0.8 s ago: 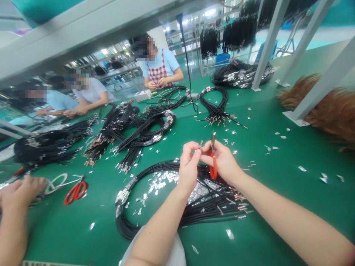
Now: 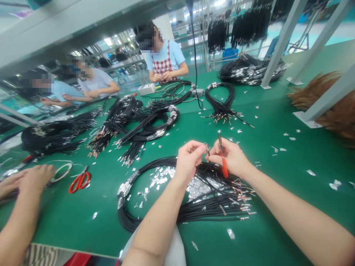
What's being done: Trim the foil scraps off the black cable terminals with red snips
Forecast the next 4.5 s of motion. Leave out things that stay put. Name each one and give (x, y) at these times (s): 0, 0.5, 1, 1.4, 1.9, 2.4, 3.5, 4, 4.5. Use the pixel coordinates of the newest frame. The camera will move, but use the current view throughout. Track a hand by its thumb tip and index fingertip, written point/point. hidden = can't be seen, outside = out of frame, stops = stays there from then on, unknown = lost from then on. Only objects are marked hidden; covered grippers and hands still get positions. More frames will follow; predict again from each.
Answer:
red-handled snips: (224, 158) (230, 159) (236, 175) (235, 174) (252, 147) (227, 146) (225, 147) (223, 147) (225, 160)
single black cable: (206, 153) (211, 159) (206, 159) (206, 158) (210, 160) (210, 154) (209, 155) (207, 152) (207, 153)
left hand: (207, 146)/(204, 148) (219, 155)/(216, 159) (210, 149)/(208, 155) (211, 150)/(209, 157) (216, 150)/(216, 158) (219, 154)/(214, 153) (214, 149)/(212, 155) (210, 147)/(211, 154) (209, 147)/(209, 156)
right hand: (207, 158)/(218, 153) (218, 157)/(223, 153) (216, 169)/(231, 179) (217, 165)/(222, 178) (238, 144)/(239, 135) (218, 145)/(218, 139) (214, 146)/(219, 139) (214, 145)/(218, 141) (213, 164)/(217, 155)

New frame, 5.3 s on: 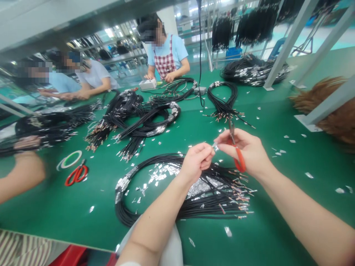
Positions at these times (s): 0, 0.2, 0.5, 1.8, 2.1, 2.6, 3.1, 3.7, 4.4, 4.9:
red-handled snips: (237, 150) (234, 152) (229, 153) (217, 161) (218, 159) (233, 164) (237, 164) (235, 157) (225, 150) (225, 152)
single black cable: (210, 154) (211, 154) (212, 155) (206, 150) (208, 150) (203, 152) (206, 152) stops
left hand: (213, 147)/(213, 154) (215, 148)/(214, 156) (216, 151)/(214, 158) (208, 146)/(205, 146) (207, 146)/(207, 147) (207, 144)/(204, 148) (209, 146)/(207, 150) (210, 145)/(204, 144) (210, 145)/(210, 149) (211, 145)/(207, 149)
right hand: (218, 146)/(221, 141) (217, 145)/(221, 141) (215, 146)/(219, 144) (210, 153)/(213, 152) (212, 151)/(215, 149) (214, 163)/(221, 166) (218, 164)/(228, 174) (219, 157)/(224, 154) (225, 145)/(227, 147) (230, 145)/(230, 150)

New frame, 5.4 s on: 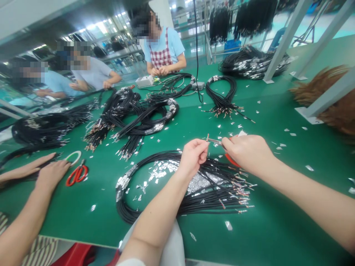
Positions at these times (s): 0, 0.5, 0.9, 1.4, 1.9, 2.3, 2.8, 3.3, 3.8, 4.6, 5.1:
red-handled snips: (226, 149) (279, 156) (274, 162) (270, 163) (266, 166) (268, 165) (264, 166) (264, 168) (262, 135) (231, 139) (232, 143)
single black cable: (205, 147) (233, 162) (233, 162) hidden hidden hidden hidden hidden hidden hidden hidden
small bunch of black cables: hidden hidden hidden hidden hidden hidden (221, 154) (220, 149) (207, 136) (208, 136) (211, 140)
left hand: (210, 142)/(206, 147) (221, 190)/(230, 160) (216, 175)/(219, 162) (216, 157)/(216, 159) (209, 149)/(205, 147) (214, 162)/(215, 155) (216, 163)/(218, 162) (219, 154)/(219, 155) (217, 141)/(213, 143) (216, 140)/(216, 147) (221, 143)/(216, 147)
right hand: (230, 143)/(231, 148) (268, 148)/(269, 147) (264, 156)/(264, 151) (261, 158)/(260, 154) (258, 161)/(257, 157) (259, 160)/(258, 157) (257, 162)/(254, 158) (256, 162)/(254, 158) (246, 137)/(252, 126) (218, 137)/(223, 132) (223, 138)/(226, 135)

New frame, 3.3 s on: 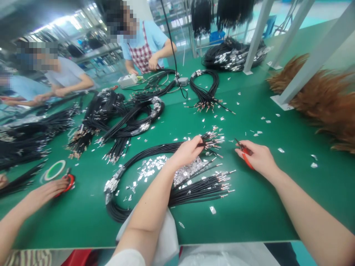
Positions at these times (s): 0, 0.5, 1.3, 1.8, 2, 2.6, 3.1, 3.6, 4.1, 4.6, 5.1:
red-handled snips: (244, 154) (234, 125) (208, 131) (210, 135) (214, 139) (211, 144) (216, 137) (211, 136) (217, 136) (210, 141) (206, 139)
small bunch of black cables: (203, 142) (188, 131) (188, 131) (191, 134) (184, 133) (183, 133) (177, 133) (192, 135) (193, 135) (192, 137) (185, 132)
left hand: (202, 147)/(202, 148) (196, 135)/(195, 137) (196, 134)/(197, 141) (200, 136)/(197, 140) (193, 134)/(192, 139) (193, 134)/(191, 140) (187, 131)/(186, 137) (198, 138)/(195, 139) (200, 139)/(197, 139) (201, 141)/(195, 141) (194, 134)/(192, 134)
right hand: (237, 150)/(235, 146) (221, 128)/(226, 117) (196, 130)/(202, 125) (201, 131)/(205, 128) (201, 139)/(206, 133) (199, 147)/(204, 138) (202, 136)/(208, 135) (200, 132)/(201, 130) (207, 130)/(208, 129) (200, 136)/(201, 133) (192, 139)/(198, 132)

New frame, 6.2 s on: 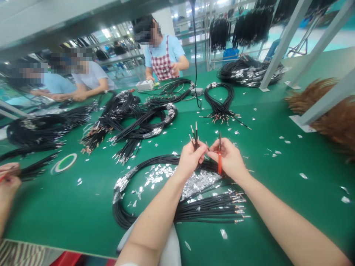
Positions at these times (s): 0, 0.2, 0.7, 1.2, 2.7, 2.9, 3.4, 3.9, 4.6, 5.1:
red-handled snips: (220, 156) (221, 156) (223, 166) (221, 166) (230, 150) (230, 150) (226, 153) (227, 153) (222, 161) (230, 154)
small bunch of black cables: (196, 144) (199, 144) (194, 141) (194, 141) (204, 149) (203, 148) (206, 149) (205, 148) (196, 145) (197, 145)
left hand: (207, 144)/(205, 148) (210, 149)/(209, 151) (205, 143)/(202, 146) (204, 144)/(204, 145) (215, 151)/(212, 156) (215, 151)/(212, 157) (215, 152)/(209, 154) (215, 151)/(212, 154) (209, 146)/(205, 152) (209, 146)/(207, 151)
right hand: (206, 153)/(214, 148) (209, 152)/(215, 149) (205, 162)/(218, 172) (207, 156)/(211, 169) (216, 147)/(226, 144) (215, 147)/(225, 144) (214, 149)/(222, 146) (216, 148)/(226, 145) (209, 157)/(213, 154) (215, 149)/(218, 146)

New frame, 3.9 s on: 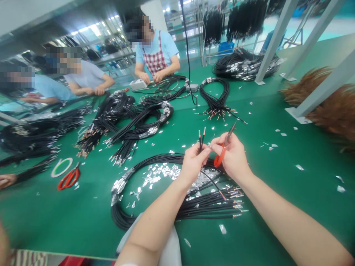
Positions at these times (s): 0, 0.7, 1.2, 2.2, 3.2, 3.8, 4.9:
red-handled snips: (224, 149) (219, 157) (227, 150) (222, 152) (214, 157) (223, 155) (223, 161)
small bunch of black cables: (201, 146) (191, 142) (193, 142) (201, 145) (189, 146) (188, 145) (185, 142)
left hand: (211, 147)/(209, 151) (205, 143)/(201, 149) (205, 143)/(203, 148) (211, 148)/(207, 150) (204, 143)/(201, 145) (200, 140)/(199, 144) (198, 140)/(197, 145)
right hand: (212, 144)/(222, 141) (206, 154)/(210, 150) (211, 146)/(214, 142) (213, 146)/(215, 143) (200, 155)/(210, 151) (206, 150)/(210, 154) (207, 152)/(211, 164)

